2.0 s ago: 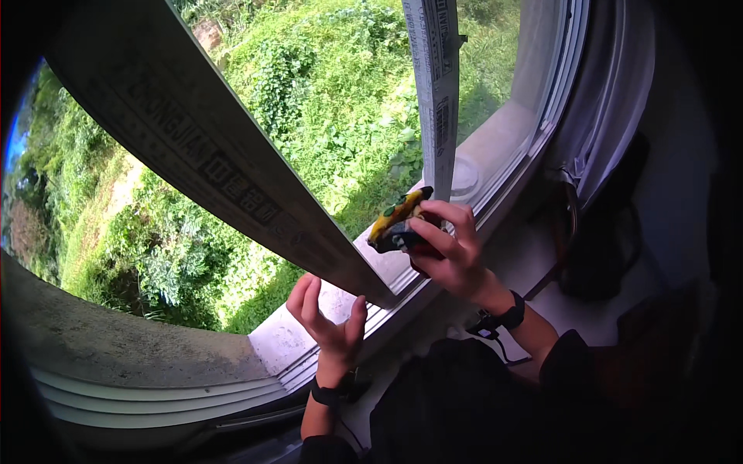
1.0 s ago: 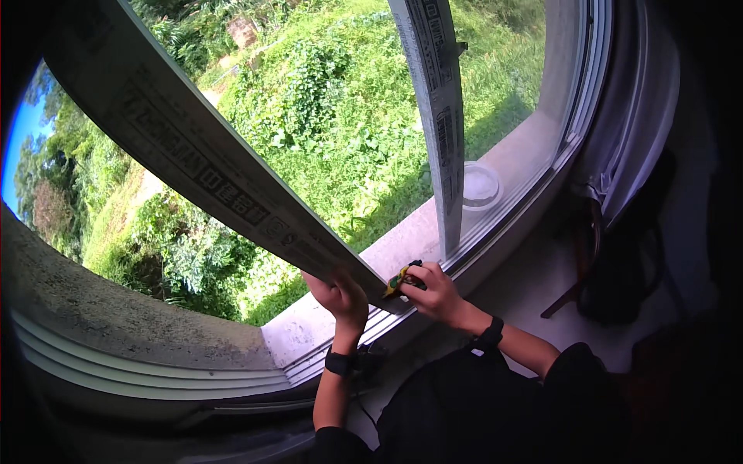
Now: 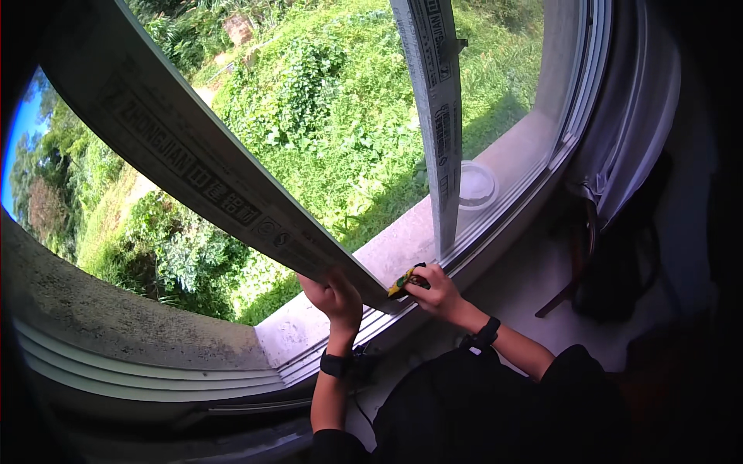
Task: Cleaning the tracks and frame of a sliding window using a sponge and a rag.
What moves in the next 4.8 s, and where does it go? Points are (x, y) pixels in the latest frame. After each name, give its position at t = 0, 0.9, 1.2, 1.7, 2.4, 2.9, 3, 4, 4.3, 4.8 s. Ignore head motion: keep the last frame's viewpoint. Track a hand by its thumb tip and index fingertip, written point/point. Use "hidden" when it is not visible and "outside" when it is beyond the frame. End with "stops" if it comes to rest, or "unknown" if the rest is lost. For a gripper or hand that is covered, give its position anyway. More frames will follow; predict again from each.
red, yellow and green patterned rag: (405, 282) (409, 268) (412, 270) (404, 259) (379, 210) (394, 279) (397, 263) (380, 225) outside hidden
aluminium window frame bar with printed film: (209, 174) (213, 177) (206, 177) (211, 177) (212, 168) (218, 160) (218, 161) (198, 134) (143, 61) (140, 23)
left hand: (329, 270)/(316, 252) (328, 272)/(317, 255) (329, 272)/(318, 255) (329, 269)/(316, 249) (327, 269)/(316, 249) (332, 264)/(324, 248) (331, 264)/(324, 248) (327, 268)/(325, 246) (331, 274)/(331, 262) (337, 255)/(335, 245)
right hand: (415, 291)/(406, 285) (410, 284)/(404, 270) (413, 285)/(408, 272) (412, 273)/(403, 260) (385, 234)/(370, 222) (408, 277)/(395, 283) (415, 259)/(403, 266) (416, 212)/(397, 214) outside unknown

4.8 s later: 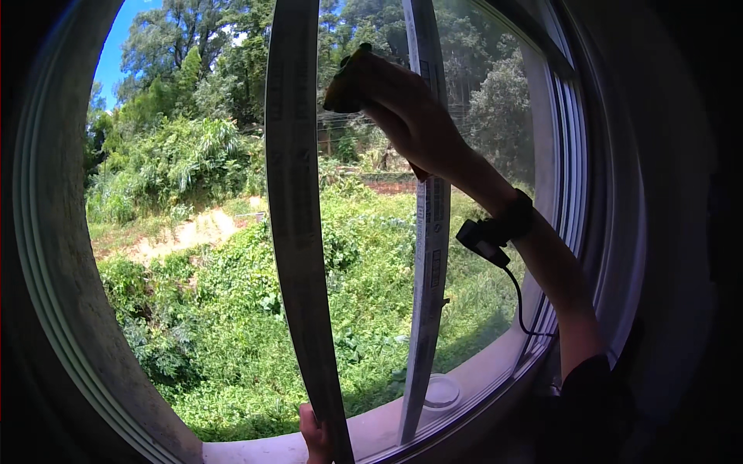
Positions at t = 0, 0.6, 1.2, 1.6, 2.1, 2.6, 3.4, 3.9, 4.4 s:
red, yellow and green patterned rag: (346, 81) (338, 17) outside (443, 34) (545, 72) (411, 130) (450, 311) (542, 288) (544, 270)
aluminium window frame bar with printed film: (295, 197) (309, 191) (335, 170) (302, 170) (219, 143) stops
sliding glass window sash with latch: (493, 209) (493, 209) (493, 209) (493, 209) (493, 209) (493, 209) (493, 209) (502, 214) (515, 207)
left hand: (327, 415)/(324, 410) (332, 414)/(328, 410) (353, 411)/(346, 402) (326, 418)/(323, 410) (295, 429)/(281, 420) (292, 428)/(279, 420) (283, 430)/(269, 422) (261, 435)/(243, 429) (515, 379)/(515, 371)
right hand: (362, 109)/(350, 86) (360, 33)/(350, 17) outside outside (542, 76)/(544, 71) (425, 123)/(418, 123) (471, 298)/(464, 299) (549, 290)/(547, 290) (544, 279)/(545, 271)

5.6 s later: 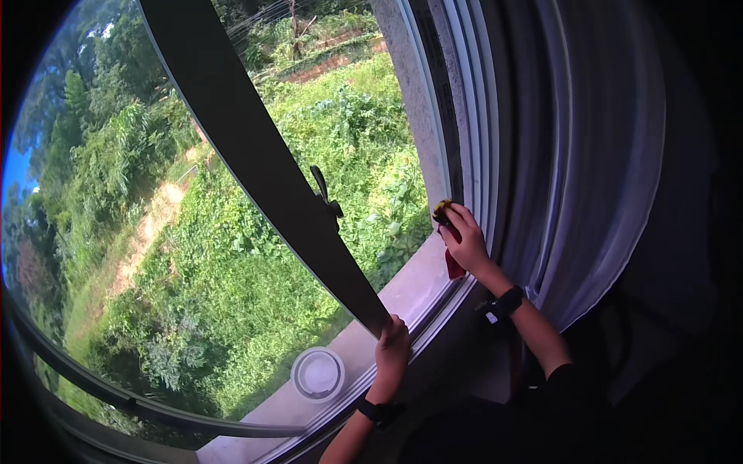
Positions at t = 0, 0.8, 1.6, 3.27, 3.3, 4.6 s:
red, yellow and green patterned rag: (446, 223) (451, 241) (404, 278) (485, 213) (485, 212) (329, 402)
sliding glass window sash with latch: (145, 232) (157, 235) (180, 242) (245, 222) (246, 224) (243, 311)
left hand: (394, 335)/(391, 326) (398, 339)/(394, 330) (405, 334)/(400, 329) (454, 288)/(459, 279) (457, 285)/(462, 276) (337, 444)/(337, 441)
right hand: (442, 231)/(444, 213) (445, 255)/(447, 237) (414, 282)/(405, 278) (482, 204)/(477, 196) (483, 203)/(479, 195) (327, 406)/(318, 397)

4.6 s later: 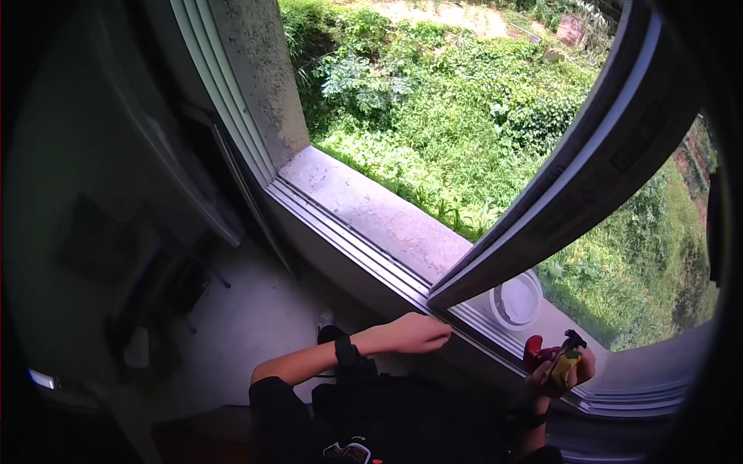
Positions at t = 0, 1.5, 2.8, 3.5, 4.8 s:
red, yellow and green patterned rag: (560, 362) (318, 236) (229, 101) stops
left hand: (441, 342)/(440, 338) (209, 88)/(197, 72) (203, 91)/(196, 79) (204, 90)/(196, 79) (197, 97)/(186, 80)
right hand: (545, 356)/(566, 351) (317, 250)/(318, 237) (225, 119)/(226, 99) (231, 112)/(225, 95) (236, 109)/(233, 99)

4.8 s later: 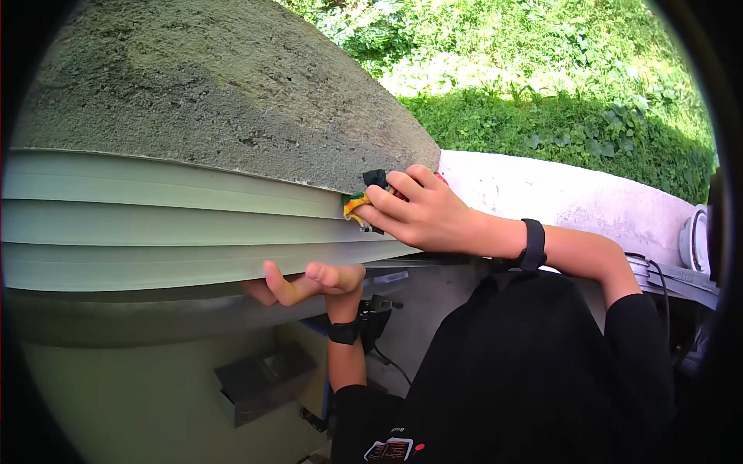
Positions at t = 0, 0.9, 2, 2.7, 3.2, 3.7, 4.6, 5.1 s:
red, yellow and green patterned rag: (363, 202) (279, 197) (335, 211) (292, 242) (338, 238) (507, 252) (622, 265) (537, 282)
left hand: (310, 271)/(255, 259) (315, 266)/(270, 244) (310, 272)/(247, 251) (322, 305)/(245, 282) (298, 297)/(244, 256) (287, 287)/(236, 271) (291, 277)/(237, 263) (306, 280)/(264, 281)
right hand: (378, 214)/(361, 204) (324, 214)/(284, 206) (361, 219)/(330, 220) (336, 249)/(300, 254) (383, 256)/(350, 246) (511, 272)/(504, 254) (615, 281)/(618, 261) (551, 295)/(549, 284)

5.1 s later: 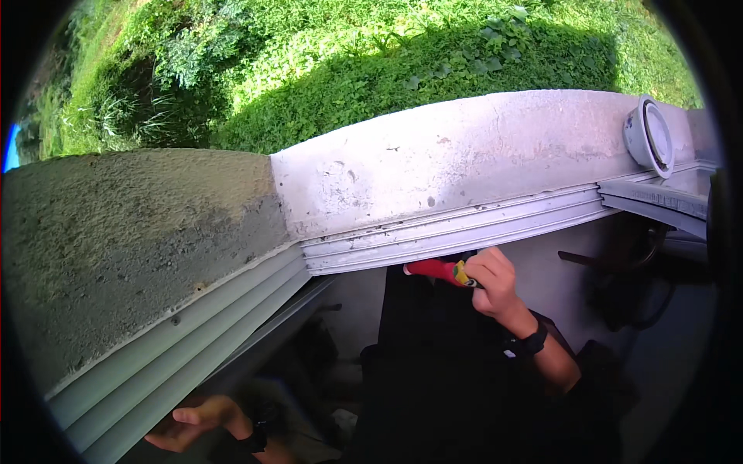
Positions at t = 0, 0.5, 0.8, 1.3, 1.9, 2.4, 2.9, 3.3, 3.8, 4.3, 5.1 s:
red, yellow and green patterned rag: (450, 270) (456, 303) (502, 294) (527, 168) (651, 231) (682, 107) (629, 271) hidden (686, 193) (663, 193) (450, 312)
right hand: (477, 277)/(467, 269) (491, 323)/(499, 308) (518, 300)/(537, 285) (530, 187)/(526, 169) (666, 260)/(683, 235) (681, 274)/(699, 262) (656, 254)/(670, 241) unknown

